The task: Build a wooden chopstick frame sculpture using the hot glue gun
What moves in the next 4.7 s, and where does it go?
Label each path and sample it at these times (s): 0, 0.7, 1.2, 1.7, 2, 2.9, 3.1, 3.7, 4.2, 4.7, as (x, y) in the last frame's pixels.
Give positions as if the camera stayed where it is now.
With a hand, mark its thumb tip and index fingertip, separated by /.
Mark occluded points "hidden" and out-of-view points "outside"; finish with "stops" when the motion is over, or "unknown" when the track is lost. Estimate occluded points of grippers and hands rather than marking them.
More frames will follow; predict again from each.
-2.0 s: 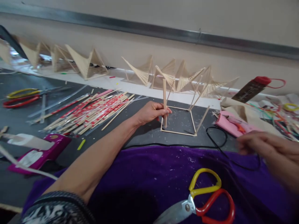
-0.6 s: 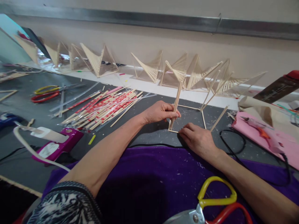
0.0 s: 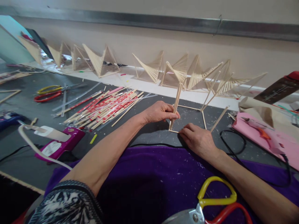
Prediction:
left hand: (178, 117)/(179, 120) (179, 119)/(180, 119) (179, 120)/(180, 122) (179, 120)/(179, 122) (178, 121)/(176, 124) (165, 128)/(165, 127) (166, 130)/(165, 131) (169, 130)/(168, 129) (168, 130)/(168, 130) (167, 130)/(166, 129)
right hand: (182, 134)/(181, 134) (182, 134)/(181, 134) (183, 134)/(181, 134) (182, 133)/(180, 134) (177, 116)/(179, 109) (173, 111)/(177, 119) (172, 117)/(174, 123) stops

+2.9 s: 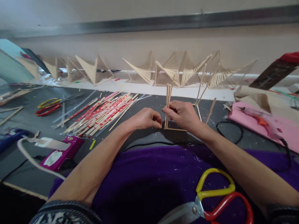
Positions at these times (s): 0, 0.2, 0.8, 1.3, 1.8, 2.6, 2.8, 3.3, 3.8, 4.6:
left hand: (160, 126)/(160, 126) (162, 129)/(161, 129) (165, 128)/(164, 128) (164, 128)/(164, 128) (163, 128)/(162, 128) (164, 128)/(161, 128) (164, 128)/(161, 128) (163, 128)/(161, 128) (164, 127)/(163, 128) (168, 124)/(169, 125)
right hand: (165, 109)/(169, 117) (165, 115)/(168, 121) (165, 115)/(169, 121) (165, 116)/(167, 123) (166, 116)/(168, 122) (165, 115)/(169, 123) (165, 115)/(170, 123) (165, 117)/(168, 124) (166, 115)/(172, 122) (167, 113)/(170, 120)

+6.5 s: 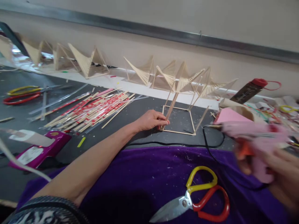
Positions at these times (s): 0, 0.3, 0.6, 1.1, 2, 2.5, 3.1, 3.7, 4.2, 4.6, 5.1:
pink hot glue gun: (224, 131) (218, 134) (218, 131) (211, 137) (187, 134) (185, 133) (184, 134) (184, 135) (184, 133) (184, 134) (186, 132)

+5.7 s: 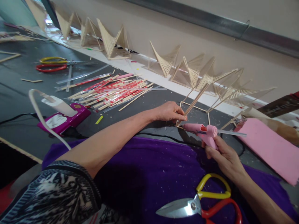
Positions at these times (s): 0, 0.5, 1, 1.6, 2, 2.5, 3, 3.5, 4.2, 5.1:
pink hot glue gun: (205, 132) (206, 132) (207, 131) (211, 132) (207, 132) (206, 131) (207, 135) (202, 135) (208, 127) (206, 124)
right hand: (208, 148)/(204, 145) (208, 148)/(204, 144) (208, 146)/(206, 147) (211, 147)/(210, 149) (208, 146)/(206, 147) (206, 146)/(205, 148) (208, 151)/(207, 147) (205, 150)/(203, 148) (209, 140)/(206, 140) (207, 136)/(205, 135)

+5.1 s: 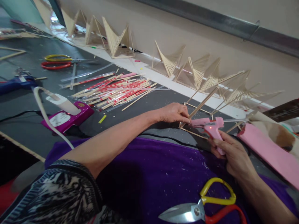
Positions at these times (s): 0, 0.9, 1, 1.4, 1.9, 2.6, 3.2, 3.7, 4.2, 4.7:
pink hot glue gun: (211, 127) (210, 136) (205, 136) (204, 135) (207, 138) (207, 136) (210, 136) (206, 135) (208, 136) (209, 136)
right hand: (211, 139)/(210, 137) (211, 153)/(209, 149) (208, 154)/(207, 150) (206, 152)/(207, 152) (209, 154)/(207, 149) stops

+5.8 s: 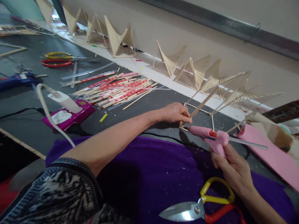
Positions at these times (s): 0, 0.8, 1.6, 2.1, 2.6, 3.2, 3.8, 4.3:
pair of wooden chopsticks: (200, 106) hidden (192, 106) (192, 106) (198, 108) stops
pink hot glue gun: (214, 138) outside (298, 145) (278, 141) (273, 142) stops
right hand: (213, 154)/(210, 142) outside outside (279, 148)/(288, 149) (288, 158)/(293, 145) (190, 114)/(187, 114) (190, 114)/(187, 117) (191, 114)/(188, 118)

